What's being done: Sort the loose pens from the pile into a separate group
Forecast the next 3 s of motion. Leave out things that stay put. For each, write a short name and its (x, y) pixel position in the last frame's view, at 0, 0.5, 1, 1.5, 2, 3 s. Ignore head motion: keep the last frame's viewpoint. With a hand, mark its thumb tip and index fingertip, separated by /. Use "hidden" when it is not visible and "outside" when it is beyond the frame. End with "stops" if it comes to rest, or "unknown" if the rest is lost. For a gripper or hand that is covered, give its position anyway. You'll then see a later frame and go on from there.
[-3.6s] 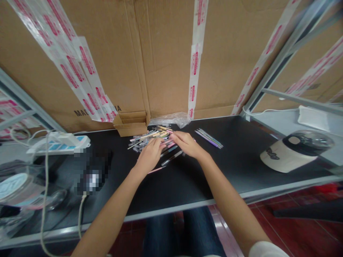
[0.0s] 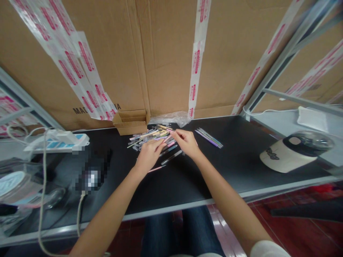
pink pen: (169, 140) (183, 137) stops
left hand: (166, 144)/(168, 141) (154, 135)/(160, 135) (152, 133)/(158, 136) stops
right hand: (171, 133)/(176, 142) (197, 116)/(189, 128) (199, 120)/(196, 134) (201, 120)/(197, 135) stops

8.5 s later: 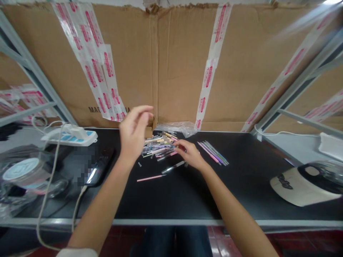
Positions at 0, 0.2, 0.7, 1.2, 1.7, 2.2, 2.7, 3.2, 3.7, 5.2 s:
clear pen with blue grip: hidden (173, 147) (159, 142) (161, 143) (178, 147) (178, 147) (176, 146) (185, 153) (178, 147) (176, 147)
right hand: (175, 149)/(173, 148) (173, 147)/(171, 146) (190, 150)/(185, 149) (186, 152)/(184, 154) (185, 137)/(183, 134) (182, 140)/(180, 137) (183, 140)/(179, 138) (170, 144)/(164, 142) (156, 138)/(153, 139) (183, 137)/(187, 127)

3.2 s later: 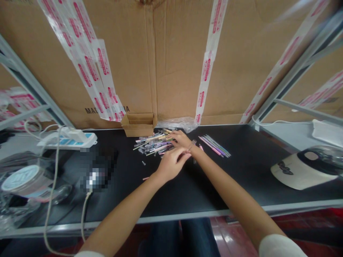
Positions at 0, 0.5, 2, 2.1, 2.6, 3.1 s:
clear pen with blue grip: (190, 148) (182, 142) (179, 143) (179, 143) (179, 143) (164, 134)
left hand: (189, 154)/(191, 154) (183, 149)/(184, 149) (179, 147)/(181, 149) (179, 147)/(181, 149) (180, 148)/(181, 151) (168, 136)/(169, 137)
right hand: (172, 141)/(166, 139) (157, 136)/(155, 137) (186, 132)/(189, 122) (186, 133)/(187, 125) (182, 134)/(179, 134) (180, 139)/(177, 140)

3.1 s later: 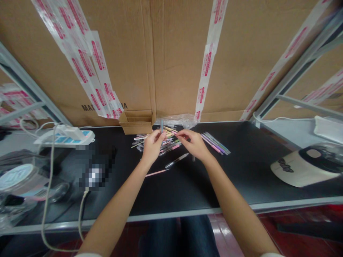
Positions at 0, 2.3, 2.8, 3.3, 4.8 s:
clear pen with blue grip: (162, 131) (164, 132) (166, 133) (155, 126) (146, 122)
left hand: (167, 133)/(167, 135) (168, 135)/(169, 136) (169, 136)/(170, 138) (160, 129)/(160, 131) (151, 125)/(152, 127)

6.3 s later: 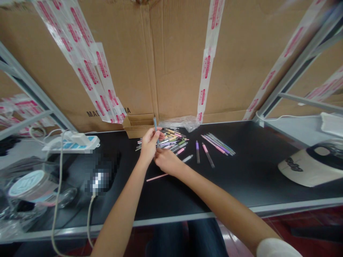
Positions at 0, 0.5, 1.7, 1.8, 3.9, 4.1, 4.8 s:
clear pen with blue grip: (156, 128) (167, 137) (174, 142) (174, 142) (162, 135) (160, 135) (163, 135)
left hand: (161, 130)/(162, 130) (176, 138)/(173, 141) (180, 145)/(178, 147) (181, 145)/(178, 147) (170, 137)/(168, 139) (168, 135)/(167, 137) (170, 136)/(170, 137)
right hand: (157, 155)/(154, 158) (178, 137)/(175, 136) (177, 136)/(174, 136) (177, 136)/(173, 136) (163, 153)/(160, 152) (168, 144)/(163, 142) (173, 142)/(174, 141)

